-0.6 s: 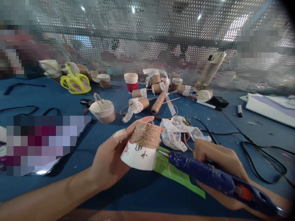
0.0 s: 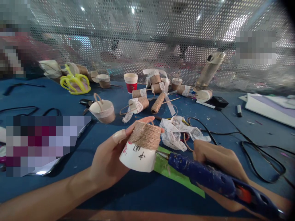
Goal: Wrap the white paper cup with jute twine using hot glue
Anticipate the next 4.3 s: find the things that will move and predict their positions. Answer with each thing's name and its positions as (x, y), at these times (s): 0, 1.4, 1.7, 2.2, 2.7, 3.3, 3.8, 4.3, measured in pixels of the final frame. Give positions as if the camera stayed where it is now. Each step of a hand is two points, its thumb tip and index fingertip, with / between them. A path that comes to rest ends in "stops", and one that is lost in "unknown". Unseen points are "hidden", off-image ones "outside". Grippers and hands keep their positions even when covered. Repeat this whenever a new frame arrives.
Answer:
white paper cup partly wrapped in jute twine: (141, 146) (145, 143) (144, 140) (158, 161) (153, 148) (156, 148) (159, 151) (161, 153)
blue hot glue gun: (216, 180) (206, 178) (214, 170) (204, 150) (215, 149) (204, 141) (200, 139) (200, 140)
left hand: (134, 126)/(152, 120) (149, 133)/(148, 121) (147, 130)/(146, 121) (163, 148)/(164, 136) (154, 135)/(154, 127) (152, 134)/(153, 123) (152, 138)/(157, 125) (154, 142)/(160, 129)
right hand: (194, 165)/(211, 174) (192, 163)/(203, 173) (193, 165)/(205, 169) (180, 156)/(183, 149) (184, 158)/(189, 151) (177, 151)/(183, 154) (176, 149)/(180, 155) (176, 152)/(182, 154)

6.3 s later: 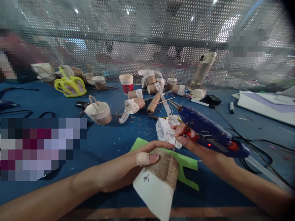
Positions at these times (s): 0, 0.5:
white paper cup partly wrapped in jute twine: (158, 181) (152, 172)
blue hot glue gun: (211, 133) (189, 130)
left hand: (159, 156)/(173, 150) (145, 142)/(158, 120)
right hand: (178, 139)/(181, 135) (172, 137)/(175, 137)

